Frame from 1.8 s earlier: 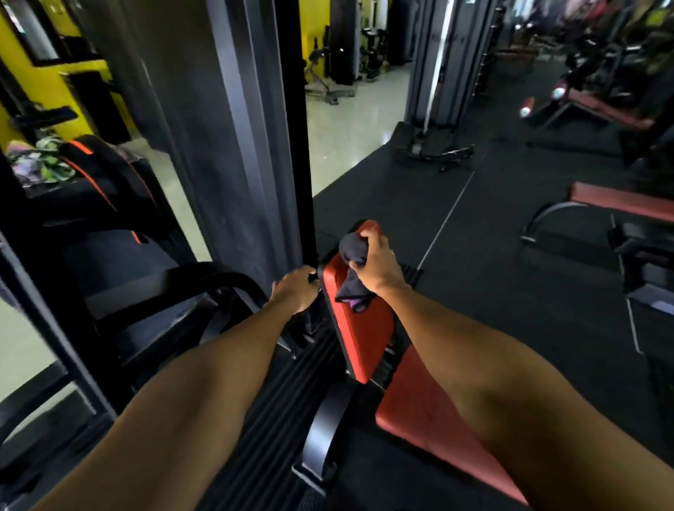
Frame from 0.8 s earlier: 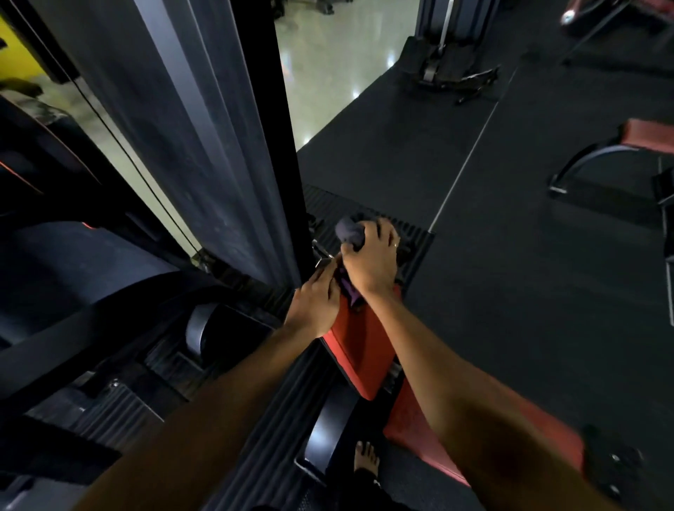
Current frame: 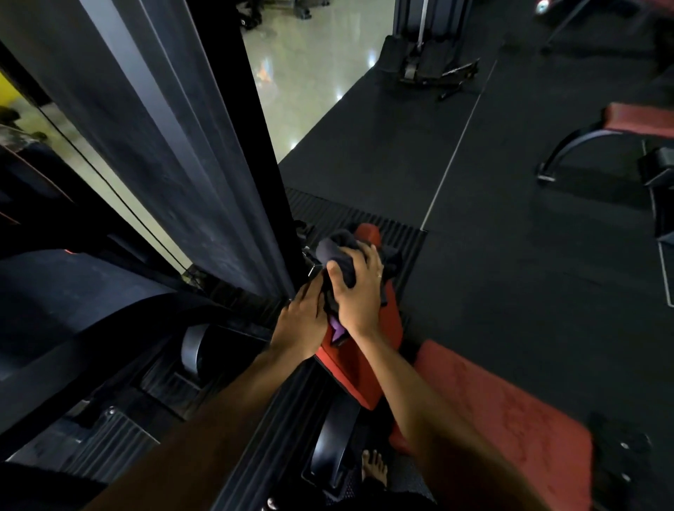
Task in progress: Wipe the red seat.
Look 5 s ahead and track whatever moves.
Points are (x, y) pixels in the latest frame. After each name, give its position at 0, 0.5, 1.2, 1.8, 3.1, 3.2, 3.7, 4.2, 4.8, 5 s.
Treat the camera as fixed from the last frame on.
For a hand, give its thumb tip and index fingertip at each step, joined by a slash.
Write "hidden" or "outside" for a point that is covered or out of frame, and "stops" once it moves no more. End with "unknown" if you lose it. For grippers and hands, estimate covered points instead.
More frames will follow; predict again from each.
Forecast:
dark grey cloth with purple patch: (345, 269) (373, 246) (387, 263) (383, 286) (358, 309) (354, 319) (362, 353) (368, 355) (371, 321) (370, 314)
left hand: (325, 300)/(323, 266) (349, 266)/(349, 240) (349, 267)/(349, 240) (347, 270)/(347, 243) (345, 281)/(353, 254) (344, 284)/(353, 258) stops
right hand: (329, 264)/(339, 256) (382, 221)/(375, 229) (382, 260)/(391, 258) (384, 271)/(386, 274) (343, 320)/(352, 315) (334, 328)/(348, 322) (340, 344)/(359, 356) (353, 344)/(368, 357) (378, 308)/(385, 298) (359, 317)/(368, 309)

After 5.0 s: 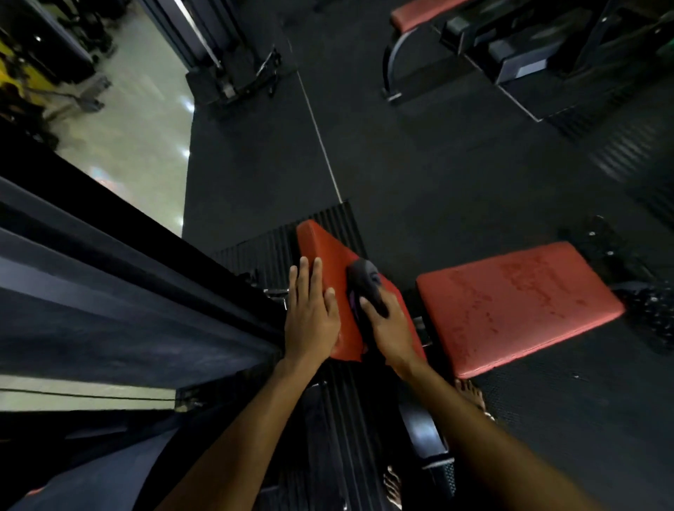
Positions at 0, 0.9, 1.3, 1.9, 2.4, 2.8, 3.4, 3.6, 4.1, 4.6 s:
dark grey cloth with purple patch: (364, 291) (370, 279) (367, 275) (359, 258) (355, 254) (369, 270) (374, 286) (389, 315) (388, 321) (406, 334)
left hand: (326, 287)/(313, 260) (342, 270)/(322, 234) (343, 266)/(322, 232) (341, 268)/(322, 235) (347, 267)/(333, 236) (362, 273)/(348, 241) (363, 279)/(352, 251) (367, 285)/(356, 258) (366, 289)/(358, 262) (370, 292)/(360, 266)
right hand: (358, 300)/(359, 289) (366, 259)/(366, 256) (372, 274)/(369, 265) (336, 230)/(341, 250) (352, 251)/(354, 248) (359, 252)/(368, 255) (368, 270)/(374, 266) (384, 316)/(392, 307) (384, 321)/(390, 319) (395, 329)/(411, 342)

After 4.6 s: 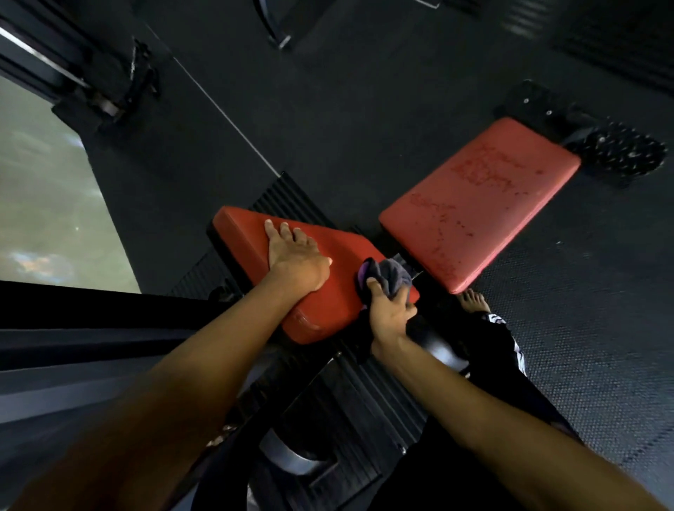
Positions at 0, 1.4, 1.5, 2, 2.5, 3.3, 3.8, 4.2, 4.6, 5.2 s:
dark grey cloth with purple patch: (383, 279) (364, 259) (362, 250) (348, 238) (317, 236) (355, 233) (380, 250) (380, 247) (391, 249) (403, 263)
left hand: (325, 255)/(304, 232) (318, 229)/(301, 215) (320, 229)/(301, 215) (320, 227)/(299, 216) (331, 231)/(307, 227) (342, 235)/(320, 232) (347, 237)/(324, 233) (351, 242)/(326, 232) (353, 242)/(331, 229) (356, 241)/(337, 227)
right hand: (370, 280)/(393, 284) (363, 253)/(369, 255) (358, 237)/(367, 242) (343, 233)/(355, 234) (315, 228)/(326, 235) (356, 230)/(367, 237) (374, 248)/(383, 258) (369, 254)/(374, 249) (376, 244)/(388, 255) (392, 265)/(403, 271)

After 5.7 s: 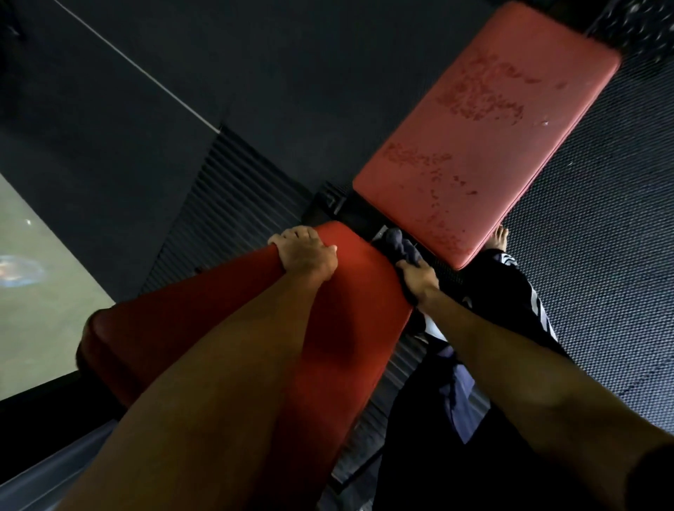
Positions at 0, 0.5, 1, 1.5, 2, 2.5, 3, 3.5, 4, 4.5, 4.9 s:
dark grey cloth with purple patch: (400, 251) (389, 254) (391, 222) (403, 191) (386, 174) (388, 153) (406, 137) (410, 127) (413, 118) (441, 132) (449, 154)
left hand: (332, 248)/(302, 231) (331, 246)/(302, 229) (344, 236)/(318, 219) (353, 225)/(332, 219) (352, 221)/(333, 221) (358, 184)/(342, 181) (353, 172)/(359, 171) (352, 173)/(361, 175) (353, 174)/(360, 173) (358, 168)/(360, 170) (369, 170)/(362, 162)
right hand: (395, 264)/(404, 261) (383, 268)/(396, 261) (396, 241)/(391, 218) (387, 226)/(374, 203) (386, 200)/(371, 183) (382, 174)/(369, 161) (382, 163)/(385, 139) (386, 143)/(391, 129) (393, 137)/(394, 123) (439, 156)/(414, 128) (449, 180)/(420, 168)

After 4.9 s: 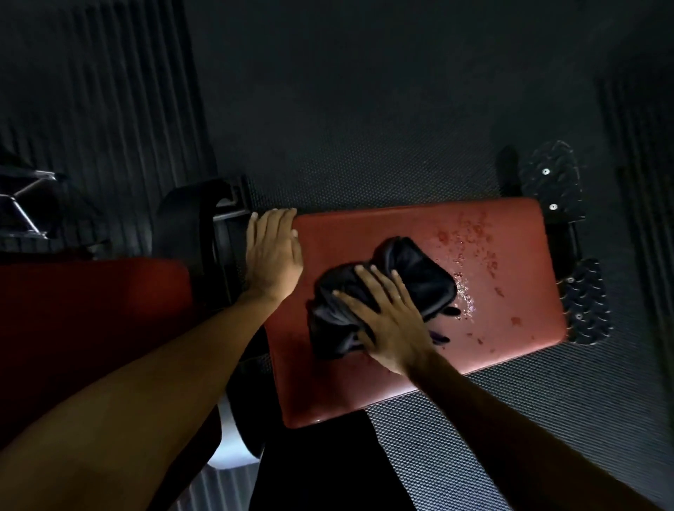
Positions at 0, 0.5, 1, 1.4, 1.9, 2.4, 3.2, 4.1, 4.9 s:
dark grey cloth with purple patch: (381, 295) (396, 253) (409, 251) (446, 260) (458, 285) (480, 241) (511, 233) (535, 287) (527, 295)
left hand: (288, 230)/(288, 212) (321, 235)/(314, 209) (321, 233)/(314, 209) (349, 234)/(342, 208) (398, 227)/(395, 201) (421, 224)/(416, 207) (449, 220)/(444, 204) (468, 218)/(462, 196) (469, 220)/(462, 198)
right hand: (359, 320)/(341, 282) (365, 278)/(364, 238) (375, 253)/(412, 208) (421, 273)/(425, 226) (451, 275)/(458, 252) (445, 224)/(467, 215) (497, 211)/(521, 185) (542, 280)/(565, 276) (501, 276)/(530, 269)

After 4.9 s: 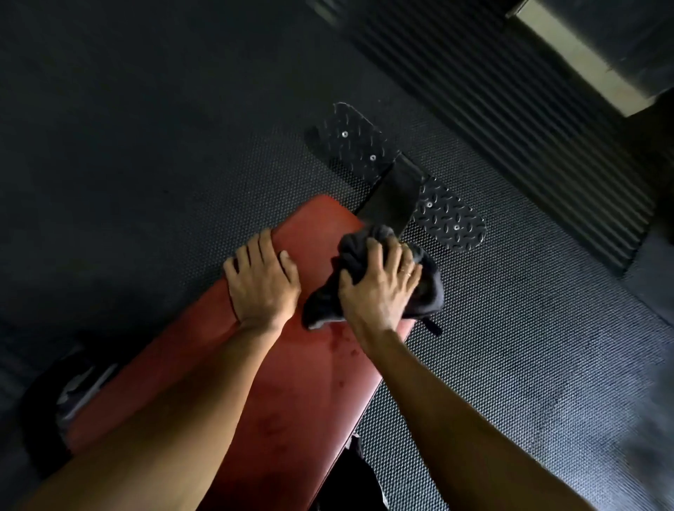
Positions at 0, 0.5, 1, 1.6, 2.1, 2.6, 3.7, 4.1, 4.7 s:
dark grey cloth with purple patch: (374, 279) (385, 295) (378, 336) (337, 401) (322, 417) (297, 405) (273, 442) (235, 423) (214, 475)
left hand: (277, 254)/(260, 236) (289, 288)/(279, 258) (299, 320)/(290, 284) (301, 320)/(292, 286) (261, 334)/(261, 300) (201, 360)/(194, 326) (168, 423)/(151, 389) (145, 425)/(132, 390) (126, 406)/(103, 376)
right hand: (340, 282)/(363, 252) (369, 291)/(393, 263) (378, 329)/(406, 299) (332, 397)/(362, 363) (302, 441)/(310, 389) (283, 437)/(268, 386) (254, 481)/(239, 428) (201, 453)/(202, 401) outside/(177, 468)

